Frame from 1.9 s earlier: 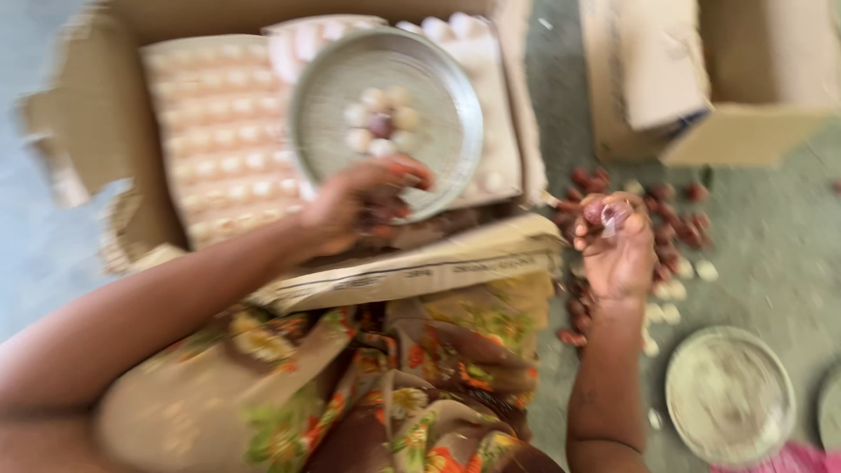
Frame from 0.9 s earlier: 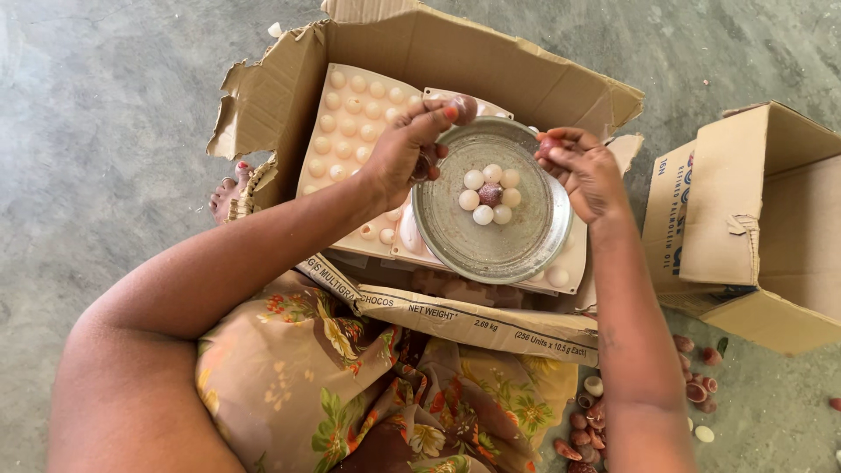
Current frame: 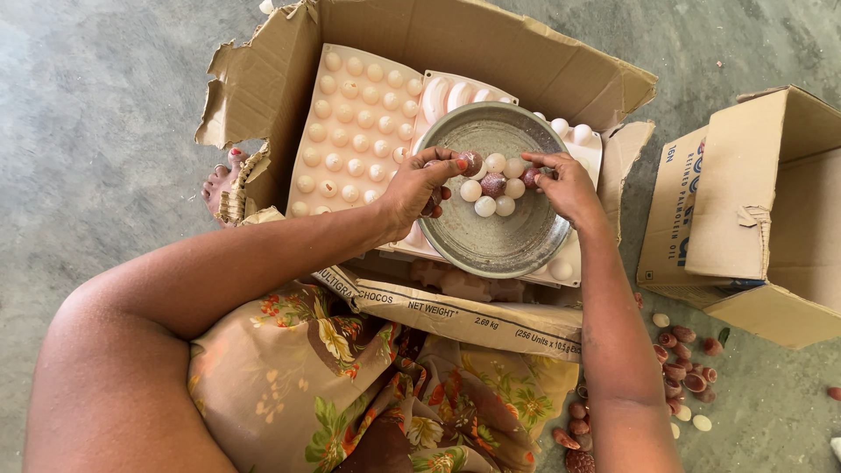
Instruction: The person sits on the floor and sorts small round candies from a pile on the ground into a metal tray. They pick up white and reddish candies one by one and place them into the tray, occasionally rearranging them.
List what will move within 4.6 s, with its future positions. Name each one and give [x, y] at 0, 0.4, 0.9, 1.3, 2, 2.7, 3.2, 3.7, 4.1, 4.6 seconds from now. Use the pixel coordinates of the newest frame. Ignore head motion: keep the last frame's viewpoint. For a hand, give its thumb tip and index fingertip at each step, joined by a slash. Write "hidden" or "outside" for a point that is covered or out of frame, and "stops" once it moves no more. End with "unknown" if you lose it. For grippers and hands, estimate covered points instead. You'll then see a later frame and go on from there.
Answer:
reddish round candy: [532, 177] [531, 176] [529, 177] [523, 176] [508, 175] stops
reddish round candy: [469, 163] [466, 178] [461, 179] [480, 192] [520, 208] [505, 199] stops
reddish round candy: hidden hidden hidden hidden hidden hidden hidden [465, 215] [503, 223] [493, 217]
left hand: [464, 162]/[457, 166] [462, 174]/[455, 176] [461, 172]/[454, 171] [473, 179]/[469, 180] [467, 179]/[465, 181] [464, 182]/[465, 177] [464, 188]/[468, 185] [478, 194]/[493, 217] [462, 163]/[472, 179] [465, 186]/[462, 166]
right hand: [536, 177]/[524, 155] [535, 175]/[523, 156] [531, 175]/[522, 157] [499, 198]/[497, 163] [529, 205]/[539, 194] [545, 198]/[548, 190] [545, 187]/[542, 166] [469, 232]/[478, 198] [507, 233]/[516, 213] [495, 230]/[510, 220]

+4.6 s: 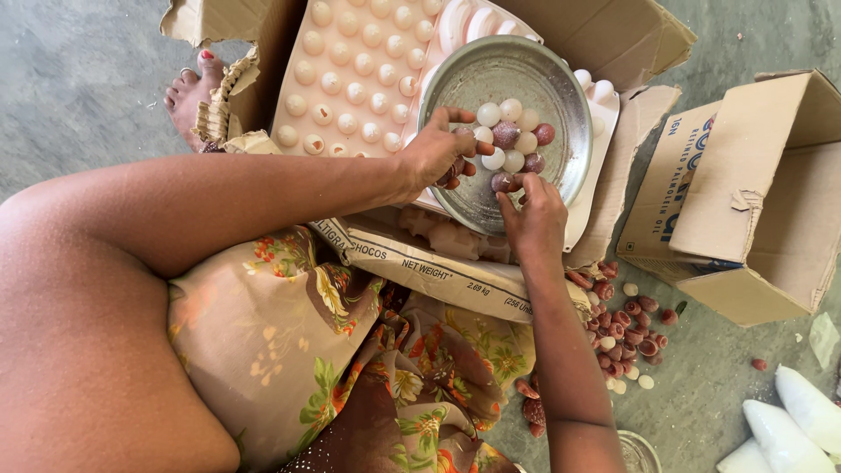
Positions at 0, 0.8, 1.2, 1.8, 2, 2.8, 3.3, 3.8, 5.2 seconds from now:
left hand: [474, 145]/[472, 121] [459, 161]/[459, 143] [457, 161]/[463, 140] [458, 154]/[461, 152] [461, 156]/[466, 141] [464, 162]/[461, 110] [466, 112]/[462, 102] [481, 111]/[491, 97] [473, 98]/[474, 81]
right hand: [498, 196]/[515, 188] [509, 191]/[518, 186] [508, 193]/[518, 188] [505, 194]/[515, 191] [506, 196]/[515, 192] [521, 190]/[523, 179] [560, 187]/[566, 164] [488, 136]/[493, 102] [548, 133]/[569, 110]

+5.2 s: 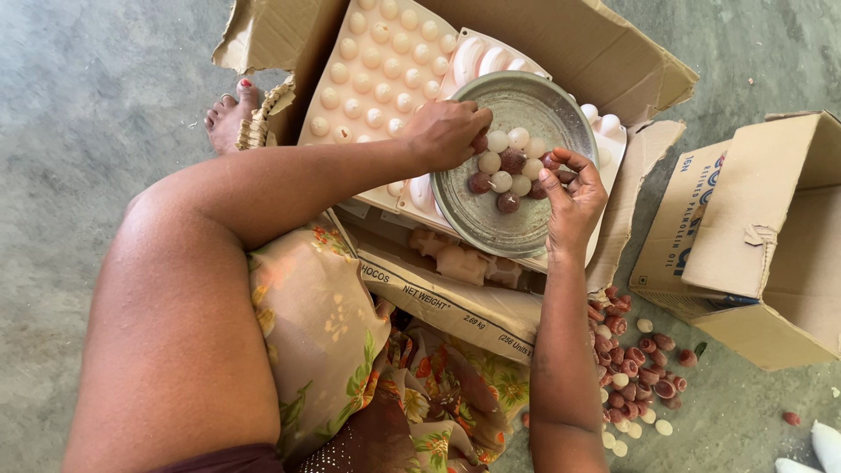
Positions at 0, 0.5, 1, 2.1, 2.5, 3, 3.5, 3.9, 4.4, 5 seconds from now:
reddish round candy: hidden [472, 147] [537, 100] [493, 121] stops
left hand: [476, 143]/[476, 130] [493, 85]/[500, 109] [521, 142]/[504, 86] [463, 149]/[482, 112] [471, 163]/[479, 106] [479, 176]/[489, 114] [513, 201]/[545, 152] [518, 209]/[557, 171] [519, 218]/[564, 183] [532, 220]/[579, 188]
right hand: [541, 172]/[558, 152] [515, 168]/[527, 148] [531, 113]/[536, 84] [516, 120]/[501, 108] [536, 121]/[526, 102] [614, 189]/[618, 177] [674, 399]/[678, 399] [503, 388]/[507, 379] [611, 416]/[615, 414] [598, 395]/[608, 405]

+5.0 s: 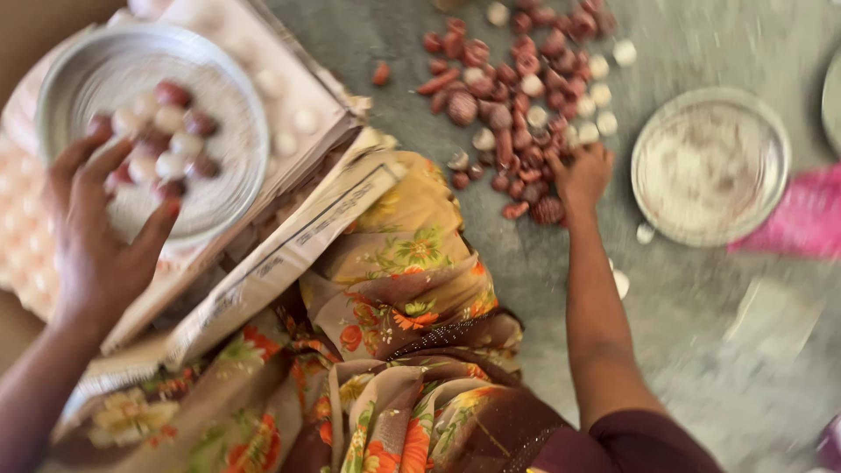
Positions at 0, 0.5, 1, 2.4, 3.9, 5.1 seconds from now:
reddish round candy: hidden [467, 140] [104, 58] hidden [124, 61] [124, 61]
left hand: [173, 210]/[124, 141] [79, 193]/[22, 151] [114, 180]/outside [191, 207]/[149, 176] [156, 195]/[93, 164] [173, 203]/[48, 94]
right hand: [548, 156]/[566, 152] [466, 159]/[476, 120] [117, 71]/[70, 49] [103, 187]/[73, 189] [215, 185]/[133, 77] [91, 84]/[70, 70]

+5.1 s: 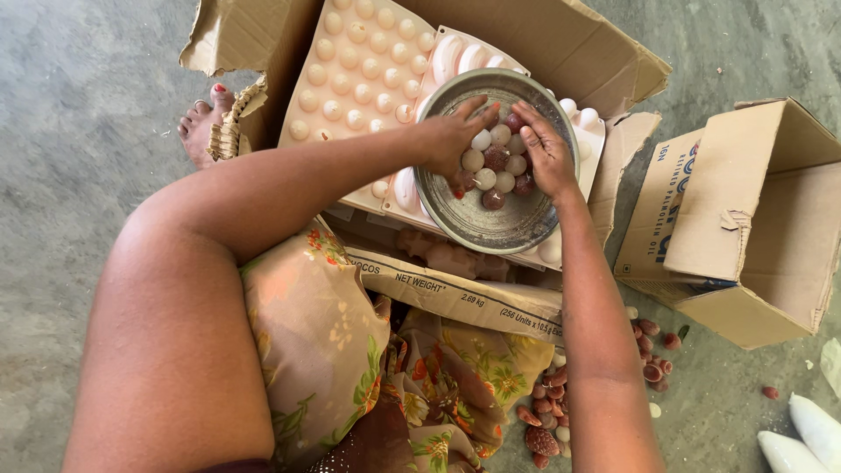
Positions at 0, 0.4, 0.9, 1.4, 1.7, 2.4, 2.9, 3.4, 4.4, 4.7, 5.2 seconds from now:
left hand: [458, 195]/[492, 102] [477, 122]/[510, 110] [482, 128]/[506, 110] [476, 132]/[497, 112] [470, 136]/[500, 94] [501, 130]/[512, 83] [571, 254]/[600, 196] [513, 234]/[541, 196] [486, 224]/[498, 155] [449, 267]/[461, 214] [378, 264]/[410, 226]
right hand: [523, 127]/[514, 109] [529, 122]/[521, 105] [536, 121]/[528, 103] [534, 123]/[526, 105] [576, 123]/[566, 112] [563, 150]/[575, 140] [628, 191]/[622, 127] [729, 361]/[697, 322] [531, 389]/[538, 369] [538, 397]/[549, 384] [576, 404]/[590, 401]

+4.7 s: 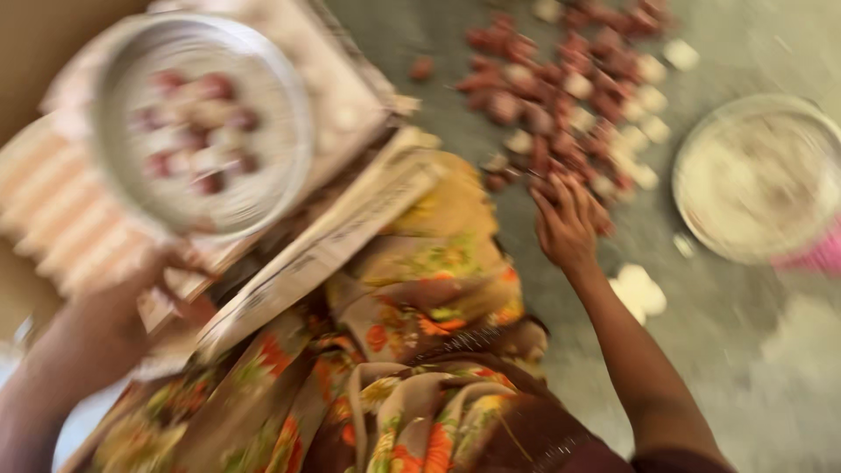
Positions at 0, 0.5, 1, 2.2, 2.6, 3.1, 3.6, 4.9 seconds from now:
white round candy: hidden [626, 150] [638, 149] [233, 276] [216, 248] [286, 265] [295, 291] [256, 280]
white round candy: hidden hidden hidden [257, 302] [224, 281] [274, 291] hidden hidden
white round candy: hidden hidden hidden hidden hidden [377, 250] [297, 327] [254, 305]
left hand: [182, 320]/[184, 241] [213, 327]/[222, 258] [235, 320]/[241, 255] [229, 234]/[298, 245] [208, 212]/[260, 266] [288, 238]/[332, 236] [291, 254]/[333, 272] [272, 266]/[290, 274]
right hand: [544, 211]/[540, 192] [615, 159]/[632, 139] [613, 157]/[633, 138] [596, 106]/[610, 94] [577, 131]/[587, 125] [397, 255]/[390, 230] [314, 336]/[288, 308] [642, 181]/[648, 150]

